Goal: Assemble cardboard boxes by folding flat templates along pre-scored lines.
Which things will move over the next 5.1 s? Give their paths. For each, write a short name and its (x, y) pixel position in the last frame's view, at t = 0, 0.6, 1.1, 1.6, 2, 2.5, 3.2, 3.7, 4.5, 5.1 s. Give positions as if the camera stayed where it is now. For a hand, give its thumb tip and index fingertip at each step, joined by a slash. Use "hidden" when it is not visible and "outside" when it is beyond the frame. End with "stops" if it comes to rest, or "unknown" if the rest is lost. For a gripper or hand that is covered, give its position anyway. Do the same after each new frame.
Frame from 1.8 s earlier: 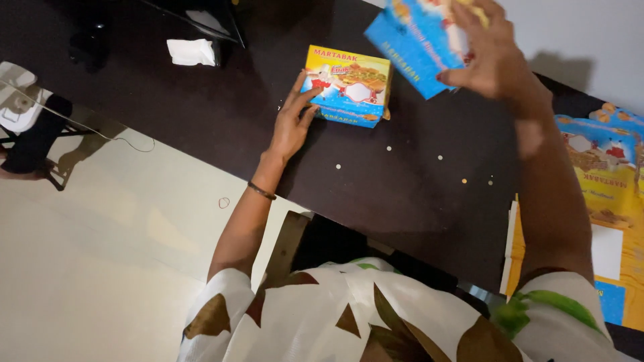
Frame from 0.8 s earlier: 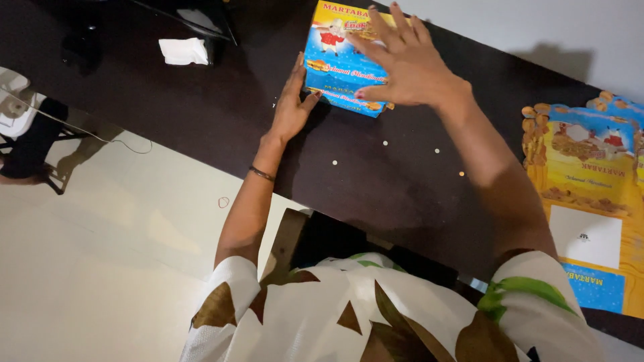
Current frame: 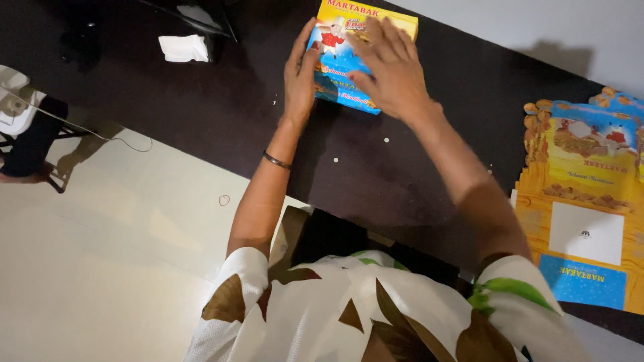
assembled martabak box: (342, 99) (342, 99) (347, 94) (346, 87) (348, 70) (348, 56) (336, 19) stops
assembled martabak box: (362, 45) (360, 46) (361, 43) (361, 33) (365, 14) outside outside stops
left hand: (317, 46)/(316, 21) (302, 40)/(305, 22) (306, 73)/(307, 58) (312, 75)/(309, 50) (314, 57)/(310, 32) (315, 41)/(313, 13) (283, 72)/(278, 51) (350, 124)/(357, 111) (408, 157)/(419, 151) (420, 157)/(425, 158)
right hand: (351, 74)/(350, 35) (417, 59)/(438, 22) (393, 100)/(392, 88) (378, 95)/(397, 74) (381, 78)/(403, 55) (383, 63)/(405, 40) (447, 94)/(462, 79) (467, 136)/(465, 125) (629, 230)/(634, 223) outside

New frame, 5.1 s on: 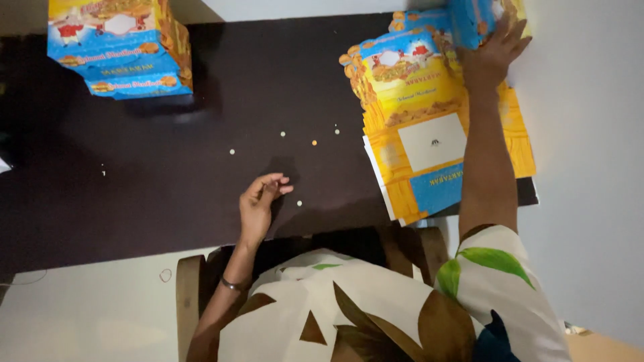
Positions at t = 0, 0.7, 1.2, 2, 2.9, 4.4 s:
assembled martabak box: (485, 20) (472, 6) (384, 69) (273, 172) (285, 162) (282, 160)
left hand: (272, 181)/(282, 177) (275, 178)/(285, 173) (274, 170)/(271, 152) (270, 172)/(253, 151) (267, 170)/(257, 152) (282, 180)/(275, 157)
right hand: (455, 40)/(510, 12) (494, 46)/(518, 29) (421, 93)/(434, 89) (338, 178)/(331, 158) (337, 166)/(344, 148) (317, 180)/(313, 151)

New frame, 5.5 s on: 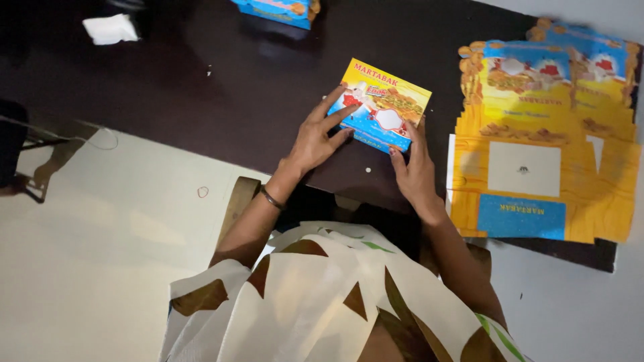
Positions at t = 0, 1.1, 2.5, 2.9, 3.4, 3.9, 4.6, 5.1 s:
assembled martabak box: (380, 107) (271, 37) (309, 16) stops
flat cardboard box template: (524, 141) (524, 141) (524, 141) (524, 141) (524, 141) (524, 141) (555, 149) (558, 149)
left hand: (350, 131)/(358, 108) (252, 63)/(250, 38) (257, 67)/(252, 45) (325, 104)/(330, 89) (383, 148)/(395, 138) (382, 154)/(392, 147) stops
right hand: (393, 149)/(409, 120) (301, 77)/(303, 43) (411, 147)/(414, 126) (513, 173)/(541, 156) (474, 180)/(506, 149) (468, 153)/(491, 136) (478, 148)/(493, 133) (525, 154)/(538, 139)

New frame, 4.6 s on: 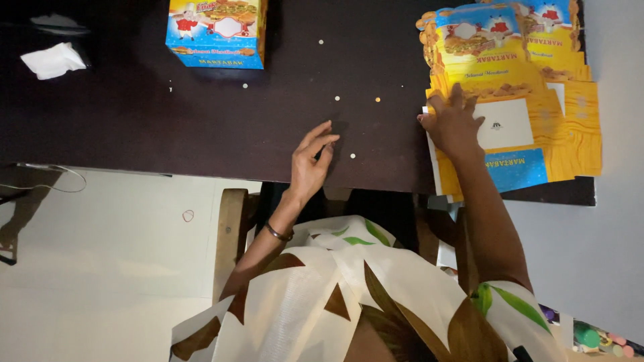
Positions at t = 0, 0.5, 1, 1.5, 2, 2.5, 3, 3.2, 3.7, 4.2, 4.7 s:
flat cardboard box template: (490, 99) (493, 98) (510, 45) (425, 79) (376, 92) (384, 96) (367, 95) (367, 93) (362, 92) (362, 90) (365, 84)
bunch of flat printed box templates: hidden hidden (489, 121) (489, 121) (489, 121) (489, 121) (482, 118) (478, 111) (515, 84) (542, 69) (564, 48)
left hand: (329, 146)/(338, 136) (330, 146)/(339, 136) (328, 140)/(337, 134) (324, 116)/(305, 84) (312, 121)/(288, 96) (325, 130)/(322, 111) (305, 132)/(305, 114) (307, 131)/(305, 112) (307, 127)/(306, 111) (305, 125)/(307, 108) (308, 121)/(305, 102)
right hand: (423, 117)/(432, 100) (465, 110)/(472, 94) (585, 88)/(568, 81) (511, 75)/(526, 35) (449, 102)/(462, 87) (526, 189)/(552, 188) (483, 193)/(482, 193) (474, 185)/(475, 177) (513, 169)/(526, 157) (512, 161)/(504, 156) (525, 124)/(532, 122)

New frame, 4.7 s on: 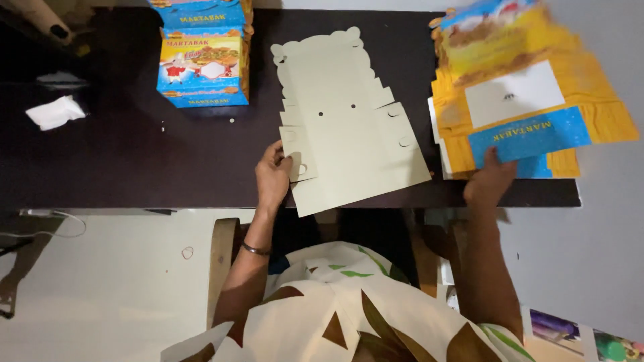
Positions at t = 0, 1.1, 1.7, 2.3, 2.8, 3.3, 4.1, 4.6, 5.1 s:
flat cardboard box template: (340, 121) (344, 119) (343, 119) (328, 117) (330, 120) (327, 117) (323, 112) (326, 112) (319, 113)
bunch of flat printed box templates: (508, 75) (485, 90) (462, 88) stops
left hand: (290, 158)/(287, 142) (285, 148)/(282, 131) (290, 147)/(287, 130) (319, 181)/(311, 141) (320, 179)/(316, 148) (303, 171)/(292, 132) (294, 168)/(286, 135) (298, 168)/(289, 137) (293, 171)/(305, 155)
right hand: (491, 143)/(498, 141) (487, 161)/(518, 151) (421, 165)/(424, 149) (359, 189)/(361, 151) (345, 203)/(345, 167) (387, 165)/(397, 139) (367, 178)/(382, 150) (382, 159)/(376, 144) (377, 150)/(371, 141)

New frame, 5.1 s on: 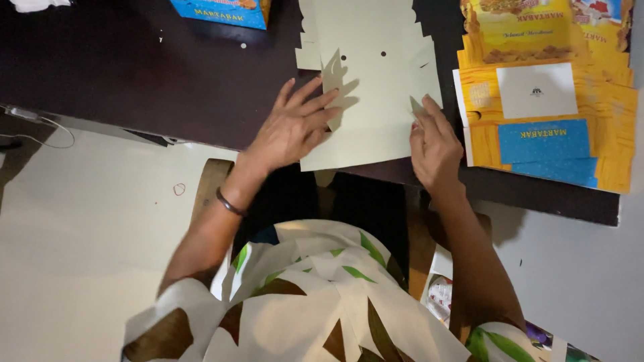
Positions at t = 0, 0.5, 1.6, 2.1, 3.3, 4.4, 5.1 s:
flat cardboard box template: (366, 68) (364, 65) (367, 56) (368, 52) (362, 46) (368, 43) (376, 45)
left hand: (323, 128)/(340, 113) (288, 143)/(306, 118) (336, 124)/(334, 119) (346, 116)/(353, 91) (349, 107)/(345, 78) (361, 93)/(349, 71) (375, 122)/(358, 95)
right hand: (420, 124)/(415, 113) (446, 109)/(436, 125) (430, 82)/(433, 90) (417, 80)/(428, 78) (421, 97)/(425, 63) (413, 118)/(426, 80) (438, 103)/(447, 84)

